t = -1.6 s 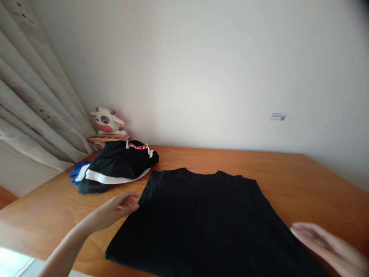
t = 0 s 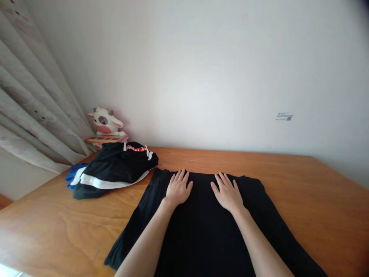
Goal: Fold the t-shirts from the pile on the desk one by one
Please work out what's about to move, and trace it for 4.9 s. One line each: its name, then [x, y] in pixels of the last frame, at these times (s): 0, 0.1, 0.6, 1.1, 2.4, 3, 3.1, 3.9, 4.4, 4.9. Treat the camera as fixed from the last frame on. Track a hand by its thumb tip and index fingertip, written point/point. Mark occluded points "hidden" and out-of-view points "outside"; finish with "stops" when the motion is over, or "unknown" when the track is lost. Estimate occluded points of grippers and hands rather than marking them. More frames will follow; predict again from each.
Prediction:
plain black t-shirt: [203, 222] [202, 221] [205, 219] [205, 217] [203, 217] [204, 212] [203, 212] [263, 207] [295, 219] [322, 227]
left hand: [191, 182]/[188, 173] [184, 179]/[182, 171] [178, 174]/[180, 175] [180, 171]/[180, 166] [167, 181]/[165, 171] [183, 198]/[188, 194] [183, 197]/[188, 193] [210, 216]/[215, 217] [224, 208]/[227, 210] [223, 209]/[225, 208]
right hand: [212, 184]/[214, 175] [216, 182]/[218, 174] [235, 178]/[235, 178] [231, 174]/[231, 170] [248, 188]/[249, 181] [223, 200]/[219, 190] [221, 200]/[219, 190] [267, 194]/[275, 190] [273, 210]/[276, 196] unknown

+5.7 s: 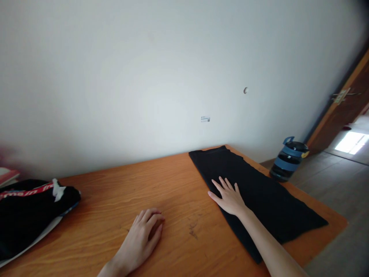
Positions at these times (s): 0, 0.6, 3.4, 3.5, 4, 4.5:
plain black t-shirt: [251, 196] [196, 189] stops
black t-shirt with white trim and red logo: [29, 214] [29, 214] outside [32, 182] [143, 201] [155, 200]
left hand: [160, 225]/[165, 222] [154, 225]/[159, 225] outside [33, 149]/[58, 158] [121, 211]/[110, 202] [110, 209]/[112, 213]
right hand: [207, 193]/[212, 181] [196, 190]/[198, 185] [148, 212]/[152, 203] [151, 207]/[159, 188] [159, 194]/[162, 191] [172, 183]/[176, 184]

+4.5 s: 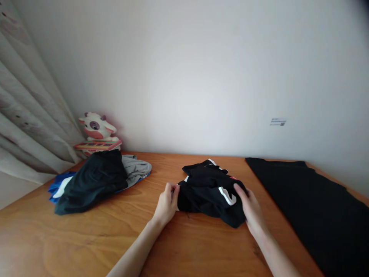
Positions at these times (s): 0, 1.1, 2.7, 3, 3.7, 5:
black t-shirt with white trim and red logo: [212, 194] [196, 215] [208, 221] [187, 227] stops
left hand: [179, 186]/[178, 189] [195, 214]/[190, 208] [185, 203]/[188, 199] [160, 176]/[162, 179] [181, 207]/[183, 198] [166, 187]/[165, 187]
right hand: [236, 185]/[235, 186] [209, 198]/[203, 192] [236, 191]/[234, 187] unknown

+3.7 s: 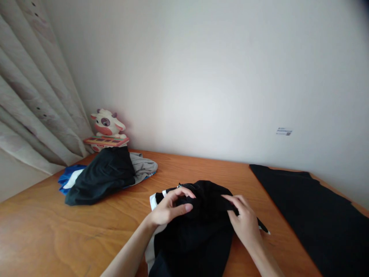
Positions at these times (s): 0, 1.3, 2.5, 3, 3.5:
black t-shirt with white trim and red logo: [199, 227] [197, 227] [200, 231] [199, 229] [196, 235]
left hand: [191, 206]/[192, 198] [174, 187]/[173, 186] [194, 212]/[197, 207] [203, 222]/[195, 227] [184, 191]/[182, 199]
right hand: [229, 204]/[223, 196] [227, 201]/[227, 192] [218, 214]/[216, 205] [239, 206]/[241, 210] [239, 202]/[234, 194]

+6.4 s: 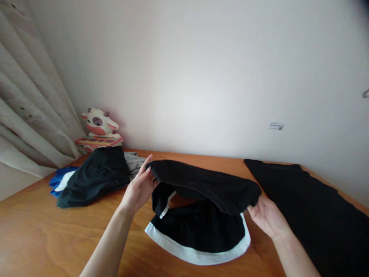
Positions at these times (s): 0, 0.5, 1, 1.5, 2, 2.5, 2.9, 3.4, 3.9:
black t-shirt with white trim and red logo: [202, 208] [197, 209] [204, 211] [198, 213] [193, 196] [189, 208] [190, 217] [190, 220] [193, 221]
left hand: [151, 169]/[158, 160] [187, 208]/[181, 197] [172, 187]/[169, 194] [195, 205]/[190, 181] [165, 175]/[168, 170] [165, 176]/[169, 181] [165, 195]/[169, 200] [174, 199]/[173, 184] [181, 192]/[178, 191]
right hand: [253, 189]/[242, 188] [225, 200]/[228, 194] [236, 191]/[238, 195] [216, 208]/[212, 208] [232, 197]/[228, 198] [225, 201]/[229, 199] [239, 199]/[243, 205] [233, 199]/[239, 205] [222, 202]/[224, 200]

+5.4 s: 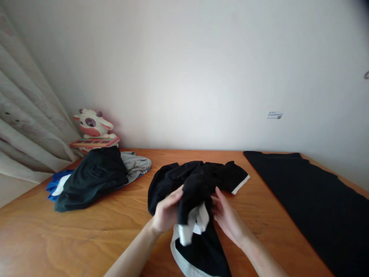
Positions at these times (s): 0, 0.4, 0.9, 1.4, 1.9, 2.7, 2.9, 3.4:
black t-shirt with white trim and red logo: [196, 202] [199, 201] [202, 188] [211, 211] [209, 211] [210, 195] [211, 197] [213, 196]
left hand: [193, 204]/[199, 188] [197, 198]/[189, 193] [172, 188]/[169, 186] [181, 214]/[179, 218] [187, 244]/[179, 227] [162, 177]/[162, 174] [172, 183]/[168, 180] [158, 177]/[155, 177]
right hand: [218, 188]/[199, 199] [224, 187]/[219, 184] [245, 176]/[240, 177] [252, 179]/[249, 179] [247, 179]/[250, 175] [262, 179]/[265, 174] [260, 181]/[262, 176] [273, 182]/[276, 176]

